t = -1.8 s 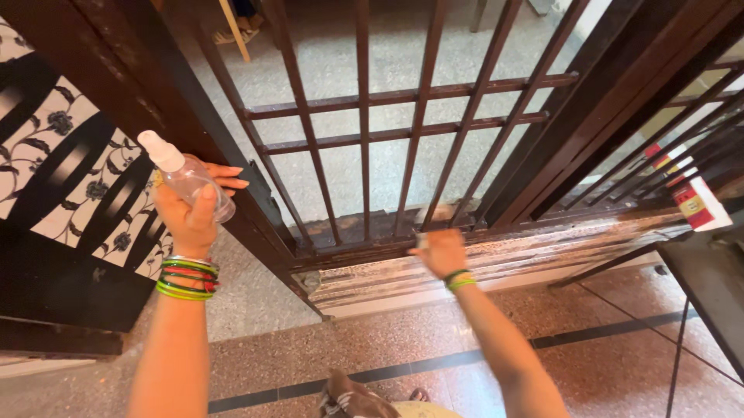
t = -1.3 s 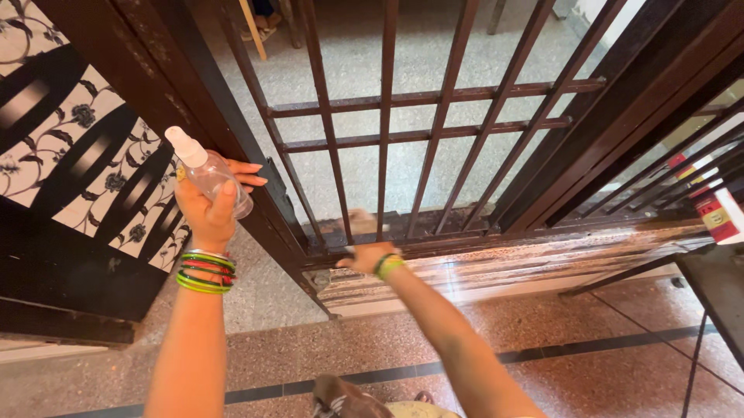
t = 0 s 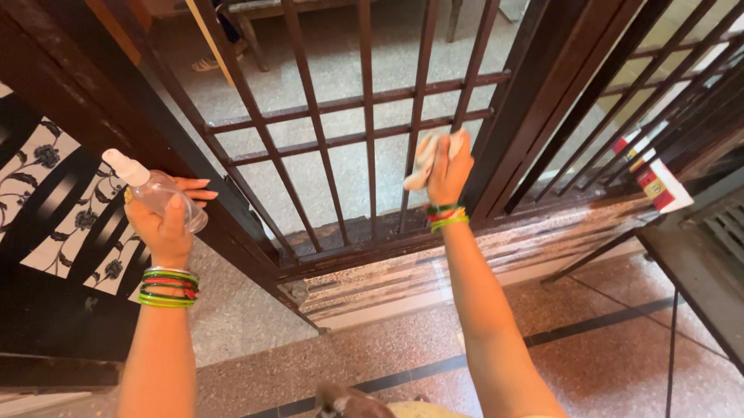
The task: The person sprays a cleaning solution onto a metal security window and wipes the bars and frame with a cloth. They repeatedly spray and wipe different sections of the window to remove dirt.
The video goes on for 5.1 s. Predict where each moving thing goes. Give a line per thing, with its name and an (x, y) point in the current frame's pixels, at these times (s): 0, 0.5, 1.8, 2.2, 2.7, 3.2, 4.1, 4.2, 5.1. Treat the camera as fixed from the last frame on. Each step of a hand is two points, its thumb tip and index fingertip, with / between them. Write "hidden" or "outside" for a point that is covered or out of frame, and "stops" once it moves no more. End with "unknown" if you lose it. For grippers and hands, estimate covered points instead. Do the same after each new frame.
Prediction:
clear spray bottle: (158, 192) (163, 197) (164, 192) (165, 197) (167, 196) (165, 197) (176, 193) (175, 194) (177, 188)
white cleaning cloth: (427, 160) (429, 234) (365, 171) (362, 235) (333, 186) (333, 239) (300, 238) (307, 251) (271, 242)
left hand: (175, 194)/(175, 179) (179, 197)/(176, 180) (181, 196)/(184, 182) (183, 201)/(179, 179) (182, 201)/(180, 180) (181, 202)/(178, 182) (193, 195)/(189, 177) stops
right hand: (445, 141)/(446, 140) (434, 224)/(443, 213) (379, 158)/(387, 147) (368, 218)/(377, 209) (342, 181)/(352, 168) (335, 225)/(339, 224) (300, 221)/(306, 219) (313, 241)/(310, 240) (276, 230)/(274, 223)

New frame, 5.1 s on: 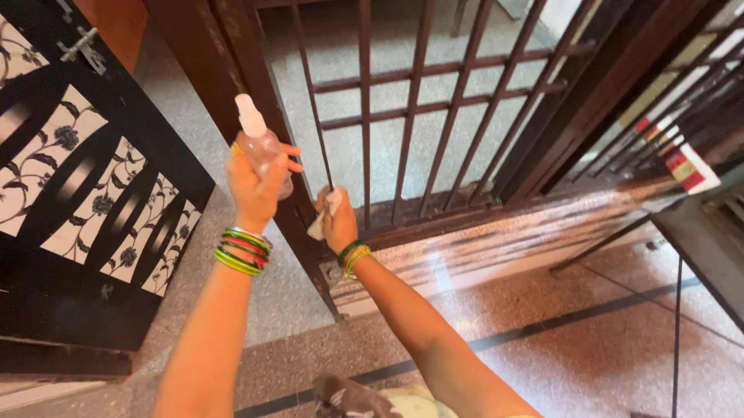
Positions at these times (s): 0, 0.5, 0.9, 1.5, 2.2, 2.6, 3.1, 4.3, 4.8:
clear spray bottle: (263, 147) (226, 182) (170, 197) (231, 200) (211, 201) (223, 197) (239, 163) (258, 142) (271, 135)
white cleaning cloth: (324, 212) (305, 75) (251, 141) (304, 245) (249, 103) (300, 244) (325, 264) (326, 243) (351, 159)
left hand: (279, 153)/(268, 140) (241, 186)/(225, 147) (198, 199)/(180, 170) (250, 206)/(218, 160) (221, 206)/(221, 188) (237, 202)/(227, 163) (265, 170)/(256, 154) (281, 146)/(270, 135) (291, 140)/(279, 127)
right hand: (329, 200)/(327, 195) (289, 141)/(288, 124) (257, 197)/(245, 171) (322, 255)/(304, 252) (218, 118)/(270, 64) (305, 233)/(326, 209) (330, 269)/(330, 251) (336, 228)/(335, 214) (360, 161)/(373, 143)

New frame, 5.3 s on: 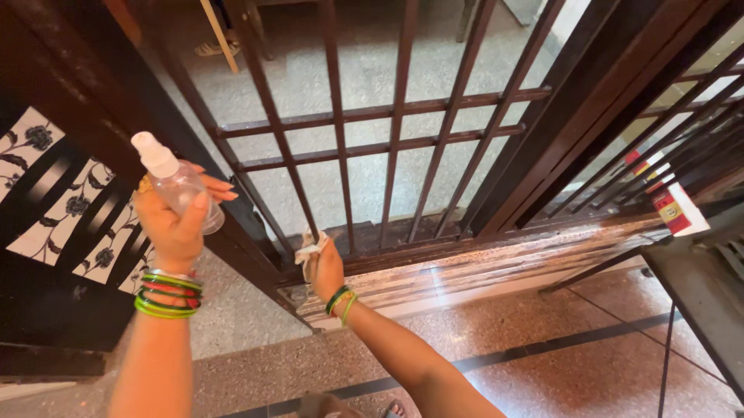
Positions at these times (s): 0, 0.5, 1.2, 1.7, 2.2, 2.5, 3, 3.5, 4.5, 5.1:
clear spray bottle: (180, 186) (167, 181) (167, 186) (169, 179) (167, 178) (167, 183) (164, 181) (172, 180) (161, 185) (165, 180)
white cleaning cloth: (309, 248) (322, 192) (340, 261) (373, 196) (363, 218) (385, 249) (400, 175) (401, 247) (418, 244) (497, 136)
right hand: (315, 246)/(313, 234) (337, 203)/(343, 179) (347, 253)/(345, 244) (384, 191)/(407, 155) (375, 216)/(374, 204) (394, 251)/(401, 232) (416, 167)/(419, 157) (417, 239)/(414, 230) (436, 236)/(444, 223) (500, 134)/(525, 114)

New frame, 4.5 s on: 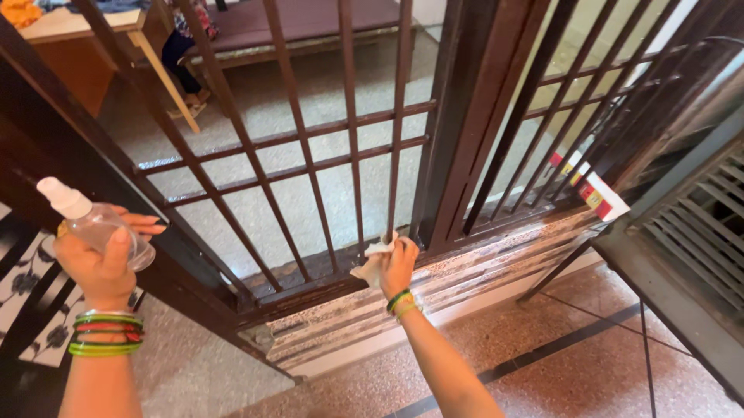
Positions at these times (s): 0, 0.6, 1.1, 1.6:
white cleaning cloth: (374, 260) (417, 150) (408, 221) (427, 280)
right hand: (390, 250)/(395, 237) (419, 147)/(435, 128) (405, 221)/(416, 208) (434, 280)/(444, 262)

